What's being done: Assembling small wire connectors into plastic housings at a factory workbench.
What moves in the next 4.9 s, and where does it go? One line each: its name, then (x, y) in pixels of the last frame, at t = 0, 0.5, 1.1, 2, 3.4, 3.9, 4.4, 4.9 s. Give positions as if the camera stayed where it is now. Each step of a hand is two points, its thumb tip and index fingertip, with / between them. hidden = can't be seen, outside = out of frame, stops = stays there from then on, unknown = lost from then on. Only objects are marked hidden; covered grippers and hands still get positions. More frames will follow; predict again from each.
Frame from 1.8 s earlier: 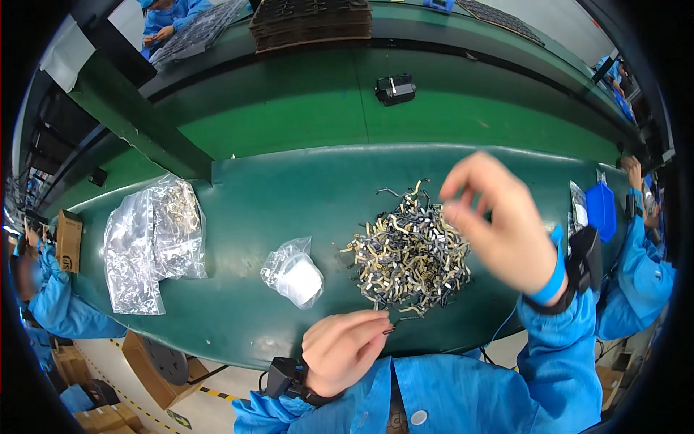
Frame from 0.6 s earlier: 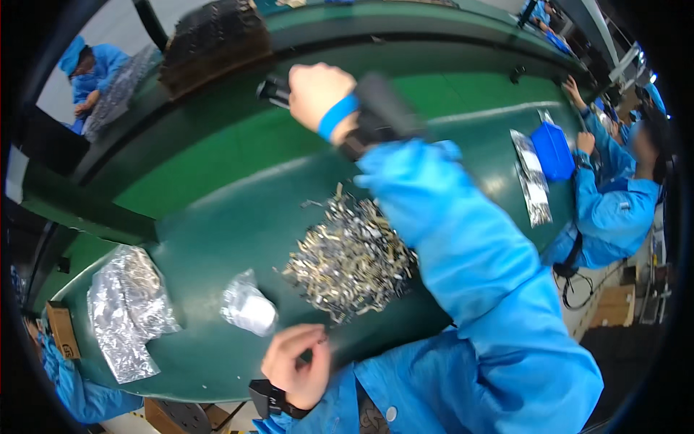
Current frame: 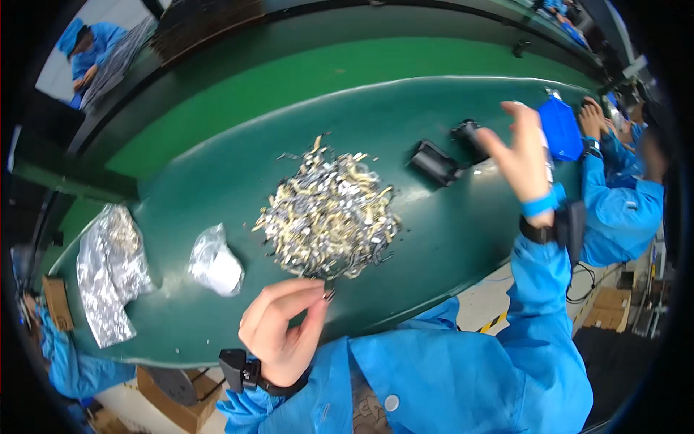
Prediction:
thin wire connector: (329, 293) (331, 284) (323, 273) (315, 289) (325, 269) (323, 271) (318, 290) (314, 317)
small white tub in clear bag: (217, 263) (217, 263) (217, 263) (217, 263) (203, 259) (219, 239) stops
left hand: (322, 298)/(313, 293) (320, 298)/(315, 297) (309, 299)/(303, 289) (303, 310)/(294, 303) (207, 281)/(201, 282) (229, 279)/(223, 267) (307, 320)/(300, 316) (298, 336)/(294, 335)
right hand: (491, 129)/(504, 119) (332, 303)/(336, 292) (322, 298)/(322, 291) (317, 305)/(312, 299) (322, 297)/(324, 288) (325, 288)/(328, 279) (328, 300)/(328, 303) (348, 323)/(345, 324)

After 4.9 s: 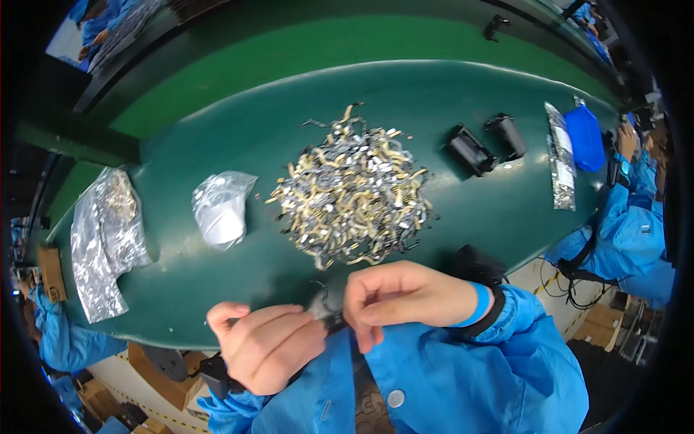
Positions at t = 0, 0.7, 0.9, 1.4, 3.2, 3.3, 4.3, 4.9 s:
black plastic housing: (471, 151) (461, 145) (441, 210) (386, 248) (348, 234) (348, 235) (339, 233) (308, 263)
thin wire connector: (329, 309) (275, 257) (248, 210) (203, 213) (319, 262) (319, 263) (326, 257) (270, 260)
left hand: (309, 329)/(306, 330) (254, 278)/(254, 266) (306, 293)/(234, 232) (385, 342)/(198, 287) (279, 341)/(318, 259) (278, 343)/(319, 262) (282, 322)/(329, 264) (286, 269)/(252, 271)
right hand: (369, 318)/(364, 318) (482, 177)/(490, 171) (481, 227)/(466, 224) (398, 243)/(354, 245) (343, 275)/(389, 195) (343, 274)/(389, 195) (344, 272)/(375, 190) (325, 297)/(323, 239)

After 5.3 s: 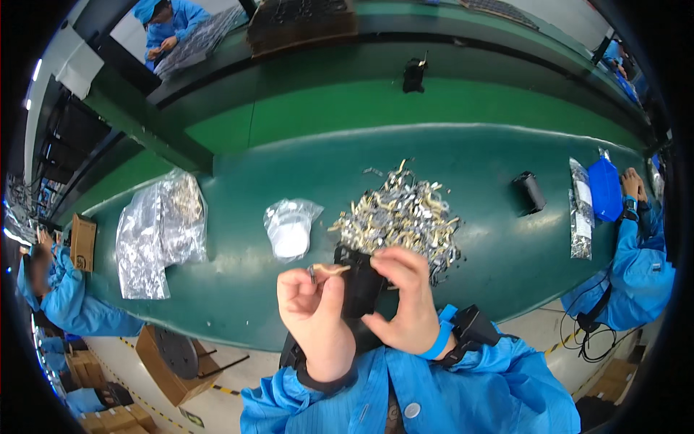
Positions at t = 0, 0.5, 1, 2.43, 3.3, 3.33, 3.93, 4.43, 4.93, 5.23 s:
black plastic housing: (359, 281) (360, 280) (357, 276) (359, 283) (358, 291) (358, 291) (354, 288) (362, 296) (361, 304) (357, 299)
thin wire connector: (330, 270) (340, 268) (336, 273) (360, 266) (356, 268) (360, 267) (356, 267) (363, 281) stops
left hand: (334, 275)/(310, 277) (341, 271)/(308, 284) (341, 275)/(309, 289) (333, 282)/(345, 284) (346, 289)/(337, 289) (346, 287)/(337, 288) (362, 293)/(335, 280) (371, 307)/(346, 286) (351, 312)/(345, 283) (365, 304)/(342, 288)
right hand: (365, 309)/(375, 260) (371, 308)/(374, 262) (372, 302)/(374, 269) (372, 308)/(375, 266) (372, 318)/(368, 271) (371, 316)/(367, 271) (381, 293)/(387, 227) (382, 278)/(379, 270) (390, 286)/(383, 283) (382, 314)/(374, 276)

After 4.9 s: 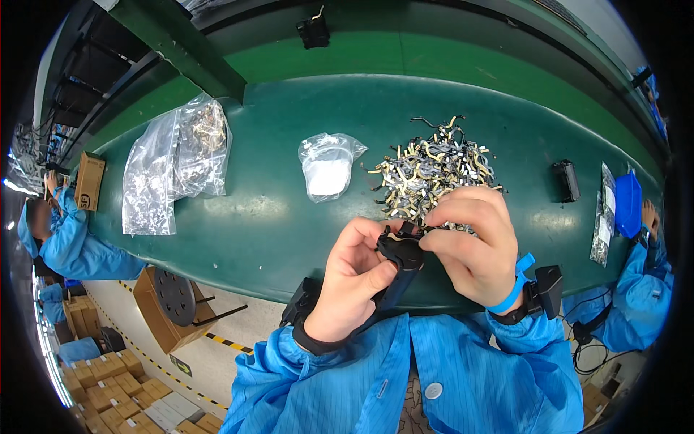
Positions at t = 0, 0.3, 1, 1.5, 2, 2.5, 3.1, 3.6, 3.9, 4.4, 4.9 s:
thin wire connector: (404, 237) (402, 232) (393, 243) (396, 250) (395, 253) (391, 251) (394, 252) (394, 256) (393, 257) (392, 257) (400, 261)
left hand: (391, 267)/(383, 235) (401, 262)/(379, 241) (385, 252)/(384, 247) (387, 257)/(386, 259) (388, 262)/(382, 261) (381, 265)/(373, 257) (384, 261)/(381, 257) (387, 264)/(388, 269) (386, 264)/(378, 262) (387, 271)/(379, 257) (387, 270)/(383, 259)
right hand: (433, 245)/(430, 239) (421, 275)/(424, 229) (406, 277)/(407, 247) (409, 279)/(407, 244) (407, 280)/(408, 254) (407, 278)/(407, 254) (409, 282)/(412, 243) (408, 286)/(410, 253) (407, 285)/(410, 256) (405, 282)/(411, 260) (408, 285)/(414, 256)

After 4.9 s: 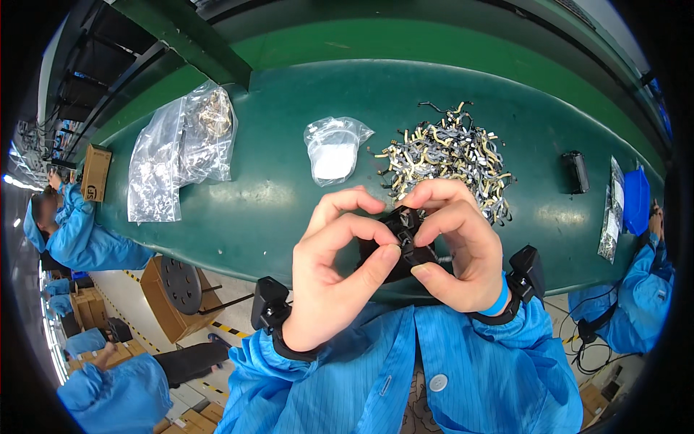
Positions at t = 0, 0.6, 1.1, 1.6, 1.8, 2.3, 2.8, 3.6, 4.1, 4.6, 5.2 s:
black plastic housing: (403, 242) (402, 243) (403, 244) (406, 248) (400, 247) (402, 252) (429, 171) (442, 185) (437, 191) (432, 189) (314, 16)
thin wire connector: (406, 245) (404, 250) (408, 262) (409, 265) (417, 265) (425, 270) (436, 240) (451, 183) (442, 188) (359, 64) (300, 2)
left hand: (392, 255)/(388, 243) (389, 254)/(381, 246) (382, 260)/(377, 250) (382, 260)/(384, 249) (373, 263)/(386, 254) (363, 260)/(377, 239) (380, 190)/(391, 173) (412, 191)/(418, 178) (413, 199)/(419, 183) (405, 195)/(412, 185) (297, 23)/(295, 21)
right hand: (413, 271)/(420, 240) (409, 275)/(416, 246) (410, 276)/(416, 257) (409, 281)/(413, 265) (411, 282)/(418, 256) (415, 275)/(419, 205) (438, 234)/(464, 112) (464, 178)/(481, 167) (459, 182)/(473, 174) (450, 192)/(462, 159) (580, 168)/(595, 140)

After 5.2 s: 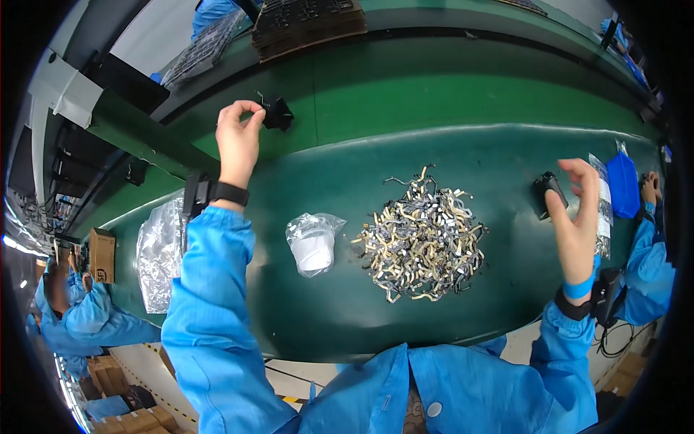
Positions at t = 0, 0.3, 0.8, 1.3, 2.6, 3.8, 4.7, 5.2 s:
black plastic housing: (548, 192) (553, 198) (524, 197) (528, 203) stops
black plastic housing: (276, 113) (275, 121) (263, 136) (263, 136) (263, 136) hidden hidden hidden
thin wire connector: (261, 100) (260, 109) (249, 127) (249, 127) hidden hidden hidden hidden
thin wire connector with white tab: hidden hidden (391, 290) (393, 292) (417, 294) (409, 296) (400, 294) (402, 291)
left hand: (264, 113)/(262, 111) (258, 120)/(253, 120) (223, 140)/(211, 128) (383, 299)/(383, 289) (414, 292)/(405, 276) (393, 312)/(391, 301) (383, 303)/(378, 302) (365, 293)/(374, 292)
right hand: (551, 201)/(563, 167) (551, 212)/(562, 178) (506, 225)/(511, 207) (466, 248)/(466, 246) (431, 292)/(425, 285) (430, 291)/(433, 288) (404, 304)/(406, 297) (382, 306)/(383, 291)

